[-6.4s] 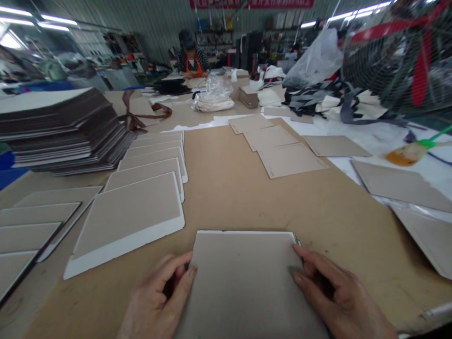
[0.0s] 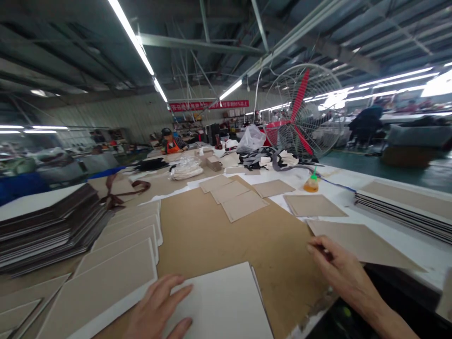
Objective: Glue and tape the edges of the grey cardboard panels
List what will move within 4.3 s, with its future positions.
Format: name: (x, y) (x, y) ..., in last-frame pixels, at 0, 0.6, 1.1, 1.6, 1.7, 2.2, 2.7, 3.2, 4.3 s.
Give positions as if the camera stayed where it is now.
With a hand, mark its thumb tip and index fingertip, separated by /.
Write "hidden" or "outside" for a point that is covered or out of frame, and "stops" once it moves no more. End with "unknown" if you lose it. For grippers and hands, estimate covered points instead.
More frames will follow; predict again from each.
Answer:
grey cardboard panel: (244, 204) (245, 216) (249, 229) (247, 220) (247, 218) (210, 210) (190, 263) (199, 306) (199, 324)
left hand: (183, 316)/(191, 289) (216, 261)/(219, 252) (223, 239)/(224, 242) (220, 237)/(222, 237) (219, 239)/(221, 238) (184, 214)/(186, 228) (155, 266)/(150, 286) (149, 312)/(146, 329) (165, 322)/(177, 308)
right hand: (308, 246)/(305, 248) (249, 229)/(247, 221) (275, 222)/(276, 221) unknown

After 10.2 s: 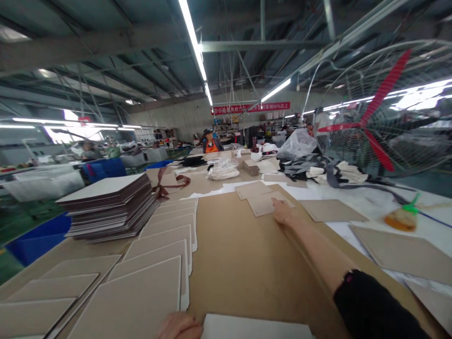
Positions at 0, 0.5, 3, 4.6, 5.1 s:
grey cardboard panel: (269, 202) (287, 249) (296, 292) hidden outside
right hand: (269, 211)/(271, 205) (304, 274)/(294, 246) outside/(277, 316) unknown

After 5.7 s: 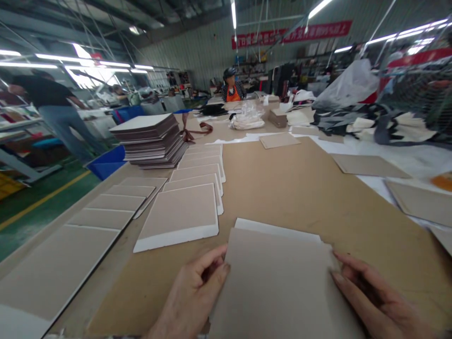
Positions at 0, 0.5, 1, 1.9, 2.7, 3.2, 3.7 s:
grey cardboard panel: (275, 287) (270, 276) (269, 276) (269, 277) (273, 273) (268, 276) (272, 272)
left hand: (227, 264)/(230, 250) (234, 244)/(234, 237) (236, 242)/(235, 233) (238, 244)/(235, 237) (237, 243)/(238, 241) (236, 243)/(237, 236) (272, 290)/(266, 255)
right hand: (339, 275)/(334, 259) (322, 261)/(319, 251) (321, 257)/(318, 247) (319, 254)/(315, 244) unknown

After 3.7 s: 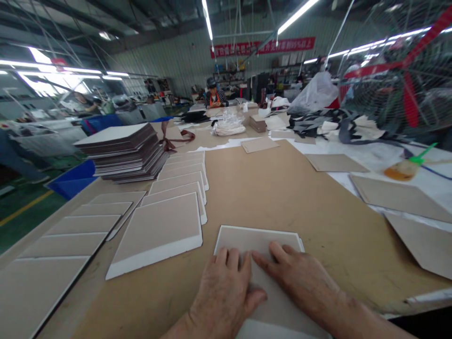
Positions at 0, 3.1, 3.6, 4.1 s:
grey cardboard panel: (260, 275) (152, 241) stops
grey cardboard panel: (259, 144) (260, 142) (266, 154) (288, 176)
right hand: (283, 267)/(256, 255) (252, 155)/(253, 150) (261, 159)/(262, 155) (280, 190)/(277, 175)

